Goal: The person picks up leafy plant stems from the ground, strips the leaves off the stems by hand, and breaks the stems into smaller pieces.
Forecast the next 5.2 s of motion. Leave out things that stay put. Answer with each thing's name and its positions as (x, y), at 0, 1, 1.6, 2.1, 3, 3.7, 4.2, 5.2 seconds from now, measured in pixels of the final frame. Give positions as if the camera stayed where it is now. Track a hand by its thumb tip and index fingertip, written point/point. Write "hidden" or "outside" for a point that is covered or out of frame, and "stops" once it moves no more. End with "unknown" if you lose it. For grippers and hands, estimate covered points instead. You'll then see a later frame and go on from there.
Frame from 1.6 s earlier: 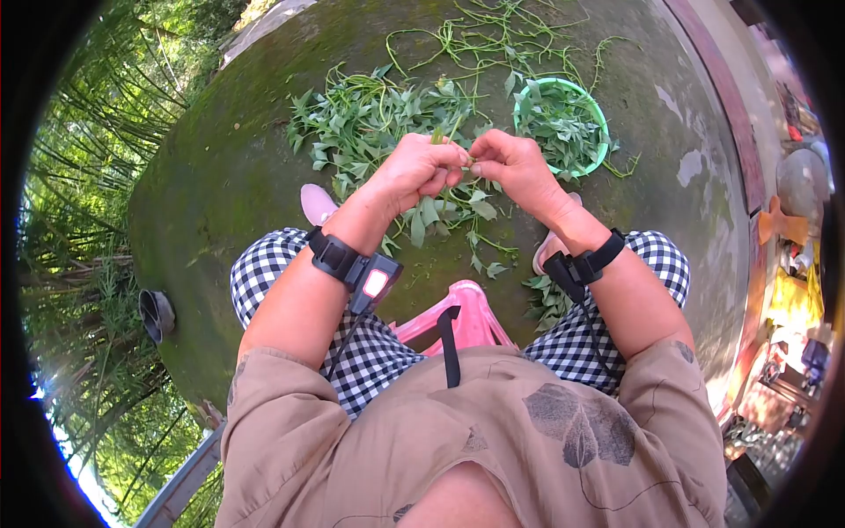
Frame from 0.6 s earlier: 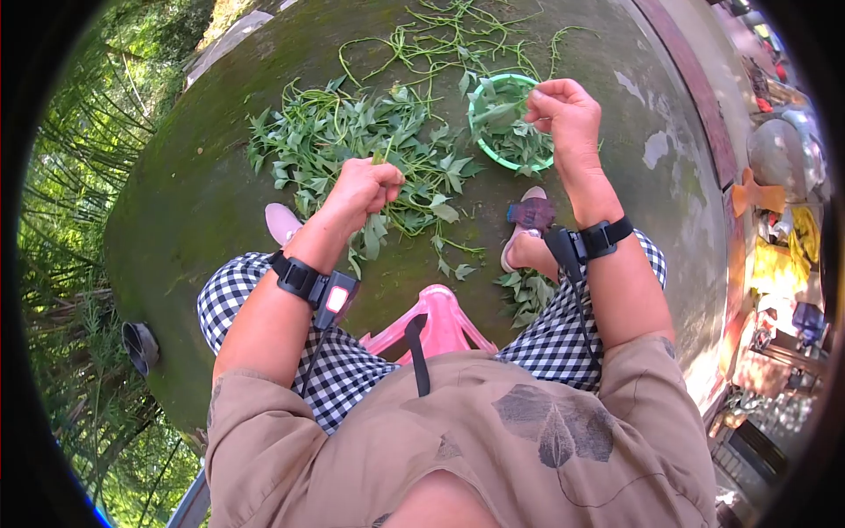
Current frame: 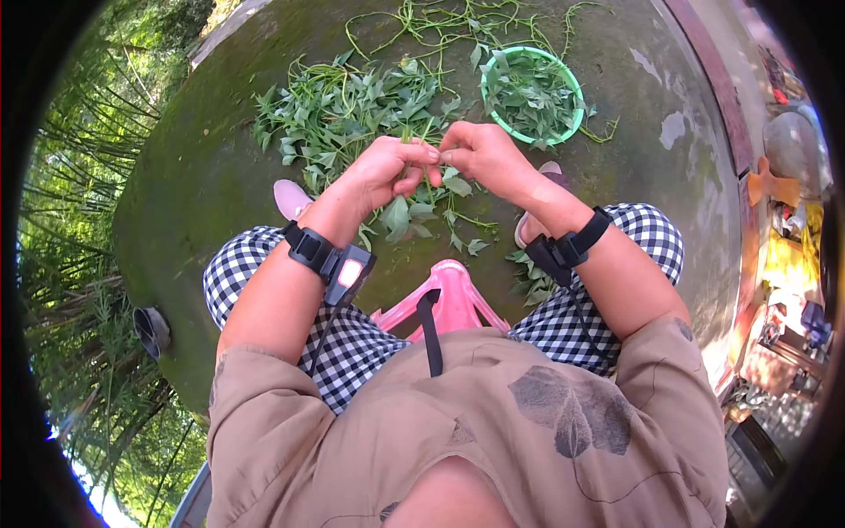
bunch of leafy green stems: (409, 178) (387, 155) (389, 155) (402, 170) (400, 167) (406, 214) (415, 202) (417, 186)
left hand: (433, 152)/(438, 156) (391, 111)/(405, 107) (390, 109)/(396, 112) (427, 137)/(430, 145) (418, 140)/(418, 150) (434, 206)/(443, 195) (444, 168)/(458, 182) (450, 171)/(442, 171)
right hand: (444, 160)/(447, 153) (483, 159)/(478, 153) (441, 138)/(440, 141) (442, 123)/(437, 126) (433, 147)/(433, 144) (566, 70)/(573, 65) (449, 158)/(444, 158) (460, 132)/(461, 135)

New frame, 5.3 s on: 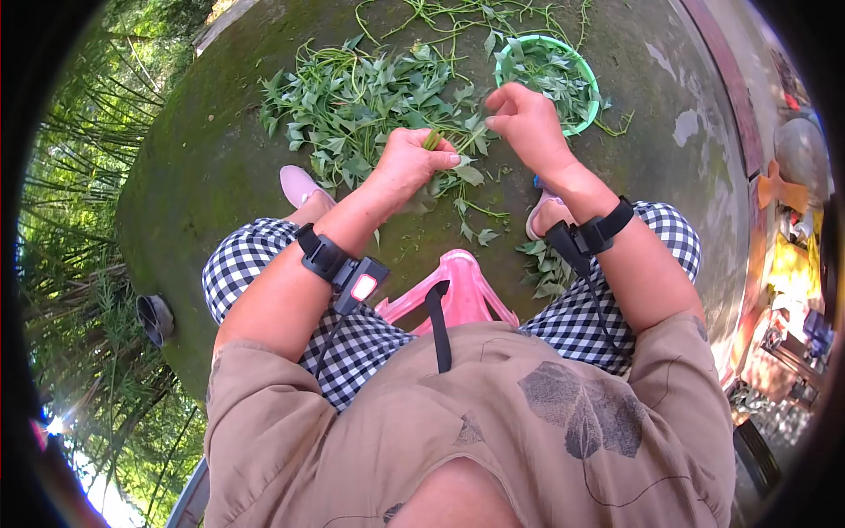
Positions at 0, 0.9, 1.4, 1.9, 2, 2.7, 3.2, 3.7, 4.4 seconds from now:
bunch of leafy green stems: (426, 172) (425, 168) (438, 166) (431, 172) (431, 173) (426, 158) (406, 141) (419, 158) (425, 158)
left hand: (461, 159)/(452, 159) (455, 155)/(452, 153) (448, 157)/(450, 148) (441, 142)/(438, 151) (440, 143)/(436, 154) (443, 120)/(447, 125) (408, 98)/(417, 104) (450, 131)/(453, 130) (449, 135)/(443, 140)
right hand: (494, 116)/(493, 111) (459, 149)/(459, 147) (462, 158)/(467, 150) (452, 146)/(460, 140) (451, 146)/(460, 140) (458, 140)/(463, 136) (472, 137)/(476, 132) (469, 135)/(472, 128) (455, 143)/(459, 139)

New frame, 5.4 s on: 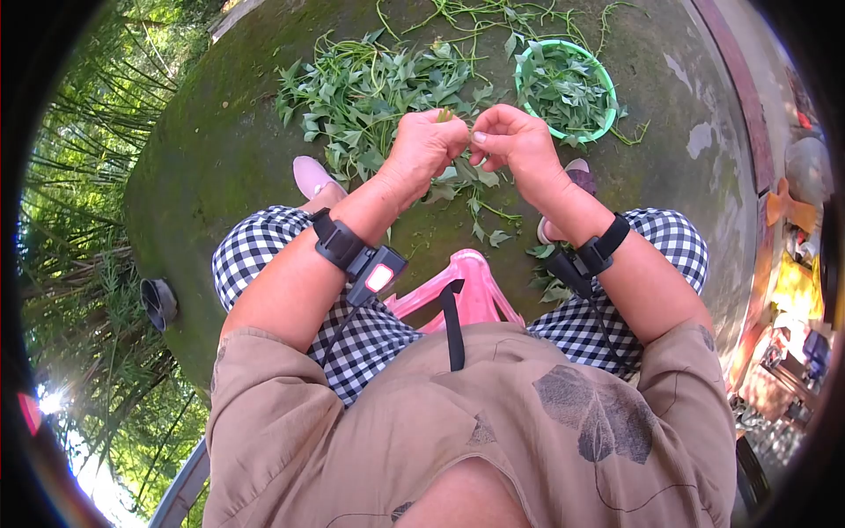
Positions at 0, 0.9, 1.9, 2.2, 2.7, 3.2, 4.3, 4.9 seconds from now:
bunch of leafy green stems: (444, 158) (439, 158) (455, 195) (446, 185) (403, 212) (407, 209) (414, 208) (429, 181)
left hand: (465, 134)/(461, 137) (459, 139)/(457, 142) (467, 161)/(469, 166) (452, 147)/(453, 152) (461, 234)/(449, 223) (455, 221)/(448, 207) (463, 214)/(458, 207) (462, 162)/(461, 178)
right hand: (476, 136)/(477, 135) (524, 99)/(521, 99) (504, 142)/(501, 146) (495, 187)/(503, 193) (584, 98)/(595, 86) (544, 88)/(551, 80) (537, 113)/(540, 107) (609, 117)/(609, 118)

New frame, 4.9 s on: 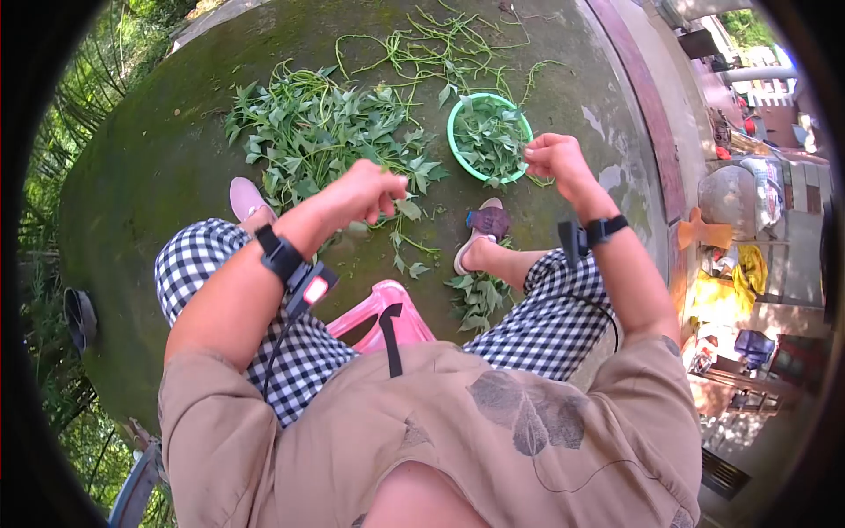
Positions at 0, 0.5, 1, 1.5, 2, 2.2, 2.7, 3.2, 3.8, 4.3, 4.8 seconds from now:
bunch of leafy green stems: (374, 198) (375, 233) (373, 208) (348, 173) (389, 196) (391, 194) (394, 188) (385, 174) (359, 154) (375, 179) (379, 182)
left hand: (404, 182)/(401, 198) (387, 163)/(413, 187) (361, 139)/(393, 139) (374, 175)/(375, 164) (412, 200)/(415, 198) (416, 189)/(420, 192) (419, 190)/(417, 195) (407, 161)/(404, 165) (373, 114)/(376, 121) (410, 163)/(415, 164) (407, 161)/(410, 171)
right hand: (529, 152)/(528, 153) (473, 294)/(474, 264) (392, 207)/(390, 216) (452, 171)/(454, 173) (448, 199)/(447, 196) (454, 186)/(454, 184) (433, 189)/(433, 184) (425, 178)/(425, 171) (443, 173)/(441, 171) (429, 173)/(429, 169) (425, 165)/(424, 163)

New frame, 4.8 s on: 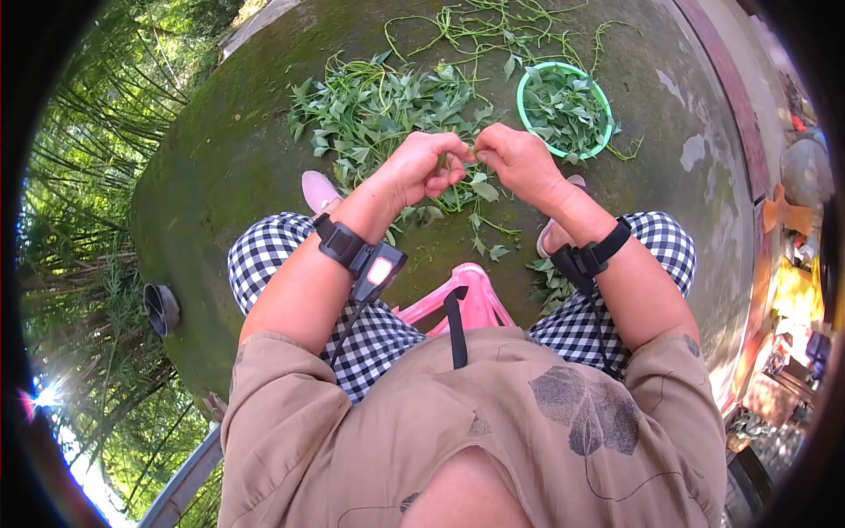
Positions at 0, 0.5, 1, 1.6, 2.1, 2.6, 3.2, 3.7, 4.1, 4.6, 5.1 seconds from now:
bunch of leafy green stems: (436, 174) (432, 176) (425, 169) (440, 168) (420, 187) (441, 185) (426, 184) (440, 182) (415, 144) (418, 134) (452, 149)
left hand: (463, 150)/(468, 160) (460, 155)/(458, 160) (452, 148)/(450, 150) (464, 152)/(458, 158) (449, 166)/(446, 169) (455, 153)/(458, 154) (448, 186)/(449, 178) (466, 190)/(469, 183) (440, 115)/(450, 122) (431, 111)/(435, 120) (474, 133)/(478, 135)
right hand: (483, 152)/(483, 150) (480, 155)/(479, 149) (464, 157)/(465, 152) (474, 154)/(474, 150) (554, 103)/(551, 101) (540, 115)/(536, 111) (508, 150)/(504, 151) (519, 128)/(516, 124) (506, 125)/(503, 118) (512, 108)/(509, 105) (497, 89)/(489, 89)

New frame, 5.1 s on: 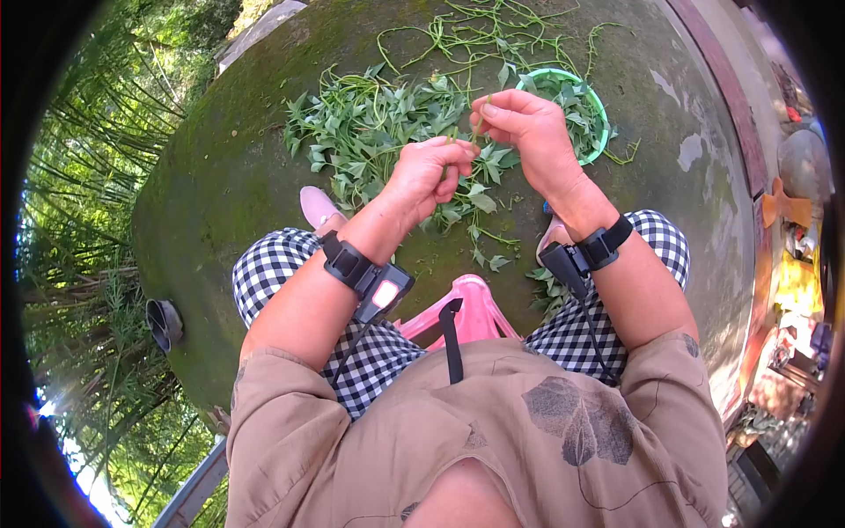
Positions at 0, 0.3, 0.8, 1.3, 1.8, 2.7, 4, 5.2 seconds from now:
bunch of leafy green stems: (445, 169) (416, 147) (419, 153) (426, 158) (417, 162) (440, 220) (431, 168) (435, 165)
left hand: (467, 151)/(471, 153) (441, 119)/(447, 122) (448, 131)/(448, 136) (445, 141)/(445, 145) (441, 144)/(442, 148) (439, 159)/(462, 167) (446, 162)/(444, 153) (445, 141)/(448, 144)
right hand: (488, 107)/(480, 106) (482, 122)/(482, 114) (475, 135)/(471, 132) (464, 148)/(463, 145) (491, 116)/(483, 117) (553, 111)/(552, 109) (487, 157)/(488, 152) (468, 162)/(470, 157)

